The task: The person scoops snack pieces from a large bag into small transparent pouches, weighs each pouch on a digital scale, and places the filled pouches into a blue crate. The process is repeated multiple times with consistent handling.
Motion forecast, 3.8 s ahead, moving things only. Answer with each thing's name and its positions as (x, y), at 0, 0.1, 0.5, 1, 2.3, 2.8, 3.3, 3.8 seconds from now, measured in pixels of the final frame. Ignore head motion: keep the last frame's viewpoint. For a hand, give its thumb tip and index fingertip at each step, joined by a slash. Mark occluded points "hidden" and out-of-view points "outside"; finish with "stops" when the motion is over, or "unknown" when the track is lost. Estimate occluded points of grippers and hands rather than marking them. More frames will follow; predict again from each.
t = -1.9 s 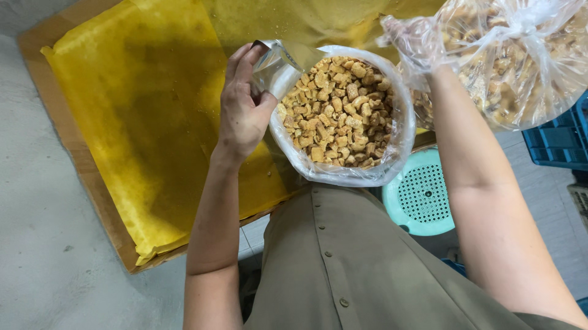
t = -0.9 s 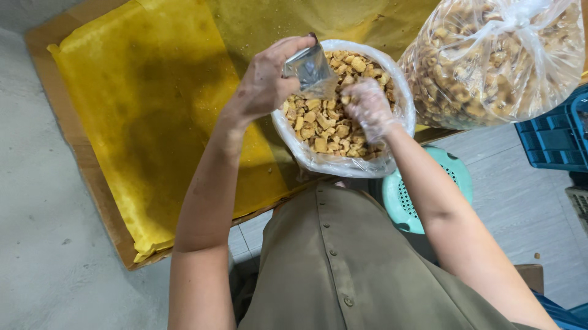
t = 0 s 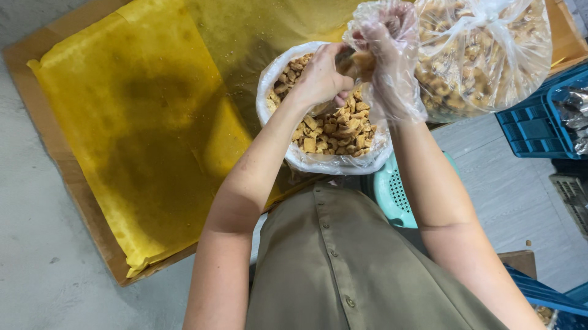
clear and silver snack pouch: (342, 81) (341, 80) (327, 63) (297, 52) (331, 84) (331, 82) (326, 80) (316, 76)
left hand: (349, 84)/(343, 48) (345, 82)/(339, 46) (309, 66)/(312, 27) (283, 61)/(286, 18) (335, 91)/(332, 48) (329, 83)/(332, 49) (314, 85)/(323, 49) (300, 82)/(312, 48)
right hand: (369, 25)/(383, 7) (362, 21)/(379, 2) (368, 38)/(370, 34) (290, 141)/(289, 113) (371, 19)/(372, 5) (349, 25)/(358, 14) (393, 26)/(403, 12) (332, 136)/(338, 102)

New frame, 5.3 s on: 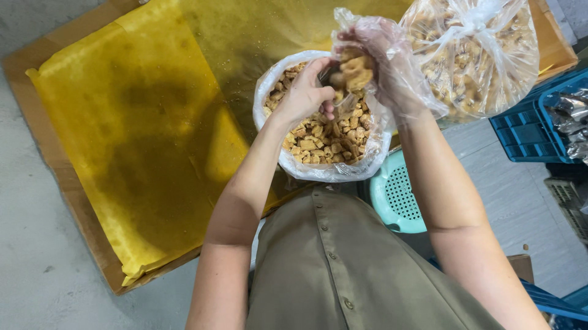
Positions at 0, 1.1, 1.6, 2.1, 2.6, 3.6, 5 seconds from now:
clear and silver snack pouch: (340, 93) (303, 91) (303, 87) (310, 91) (313, 96) (505, 258) outside
left hand: (332, 94)/(335, 61) (289, 100)/(303, 70) (288, 100)/(305, 64) (295, 100)/(308, 70) (290, 100)/(304, 70) (492, 247)/(532, 254) outside
right hand: (367, 30)/(359, 31) (360, 98)/(358, 104) (329, 108)/(329, 105) (362, 82)/(347, 73) (377, 66)/(366, 50) (540, 295)/(542, 285) outside

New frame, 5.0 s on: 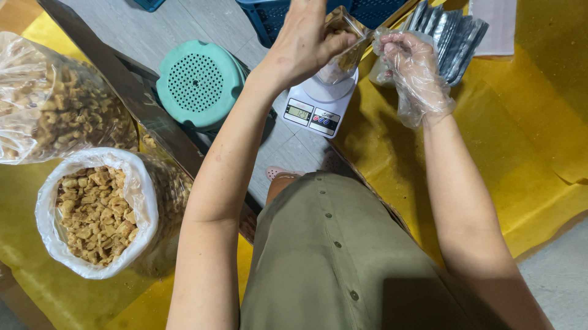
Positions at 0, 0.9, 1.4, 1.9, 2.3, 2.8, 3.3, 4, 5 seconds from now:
clear and silver snack pouch: (344, 46) (333, 59) (136, 141) (48, 287) (40, 270) (30, 274) (30, 275) (43, 307) (118, 265)
left hand: (350, 38)/outside (327, 43)/(328, 26) (108, 119)/(98, 117) (33, 295)/(26, 300) (22, 279)/(21, 279) (13, 283)/(6, 279) outside (1, 306)/(5, 303) (64, 237)/(66, 229)
right hand: (385, 47)/(380, 41) (381, 72)/(377, 65) (232, 129)/(229, 134) (122, 222)/(133, 223) outside outside (53, 235)/(66, 232) outside (69, 233)/(71, 233)

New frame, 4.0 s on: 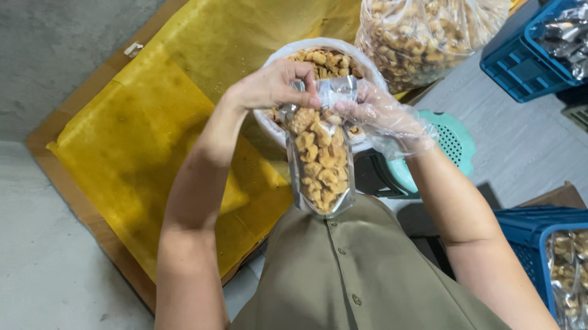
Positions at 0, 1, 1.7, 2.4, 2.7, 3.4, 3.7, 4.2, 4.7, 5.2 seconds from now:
clear and silver snack pouch: (321, 151) (367, 215) (434, 274) outside outside outside outside hidden hidden hidden
left hand: (315, 107)/(308, 99) (395, 162)/(395, 153) (430, 207)/(426, 196) outside outside outside outside outside outside outside
right hand: (337, 108)/(324, 100) (403, 170)/(395, 163) (497, 256)/(486, 246) outside outside outside outside outside outside outside

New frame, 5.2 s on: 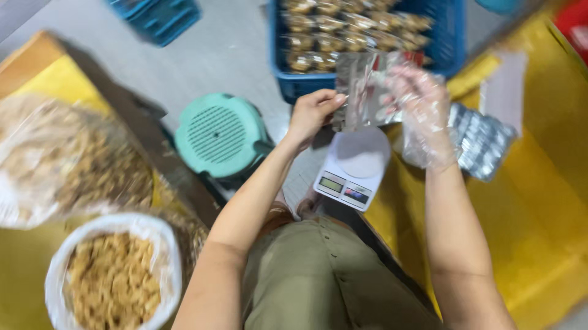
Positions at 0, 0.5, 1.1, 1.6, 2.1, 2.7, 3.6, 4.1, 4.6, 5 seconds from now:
clear and silver snack pouch: (372, 90) (131, 221) (14, 305) outside outside (16, 311) (10, 321) (29, 313) (20, 310) (5, 319)
left hand: (343, 99)/(345, 101) (156, 236)/(154, 239) (47, 309)/(41, 301) (29, 311)/outside (54, 301)/(24, 316) outside outside (67, 326)/outside (63, 321)/(54, 324) (64, 302)/(38, 311)
right hand: (393, 83)/(390, 74) (128, 239)/(142, 242) (45, 304)/(47, 296) outside (11, 317)/outside (12, 273)/(9, 277) (2, 289)/(2, 290) (11, 295)/(1, 302) (28, 278)/(10, 302) (39, 311)/(44, 309)

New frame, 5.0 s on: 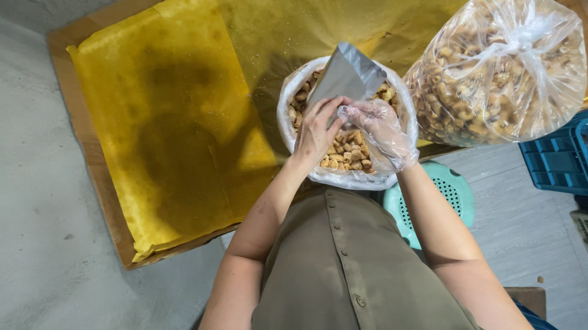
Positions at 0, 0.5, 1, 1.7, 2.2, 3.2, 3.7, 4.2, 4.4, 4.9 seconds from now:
clear and silver snack pouch: (347, 79) (353, 85) (353, 85) (350, 86) (354, 86) (346, 90) (336, 95) (328, 101) stops
left hand: (341, 121)/(341, 99) (347, 126)/(344, 104) (344, 122)/(342, 101) (341, 120)/(342, 102) (342, 122)/(340, 103) (326, 111)/(320, 97) (279, 99)/(284, 94) (288, 110)/(293, 97) (288, 108)/(294, 95) (276, 107)/(284, 87)
right hand: (350, 116)/(344, 109) (354, 117)/(350, 109) (354, 116)/(353, 107) (351, 117)/(348, 108) (352, 118)/(349, 111) (353, 112)/(348, 106) (393, 119)/(381, 103) (364, 120)/(352, 107) (351, 114)/(343, 109) (370, 113)/(361, 96)

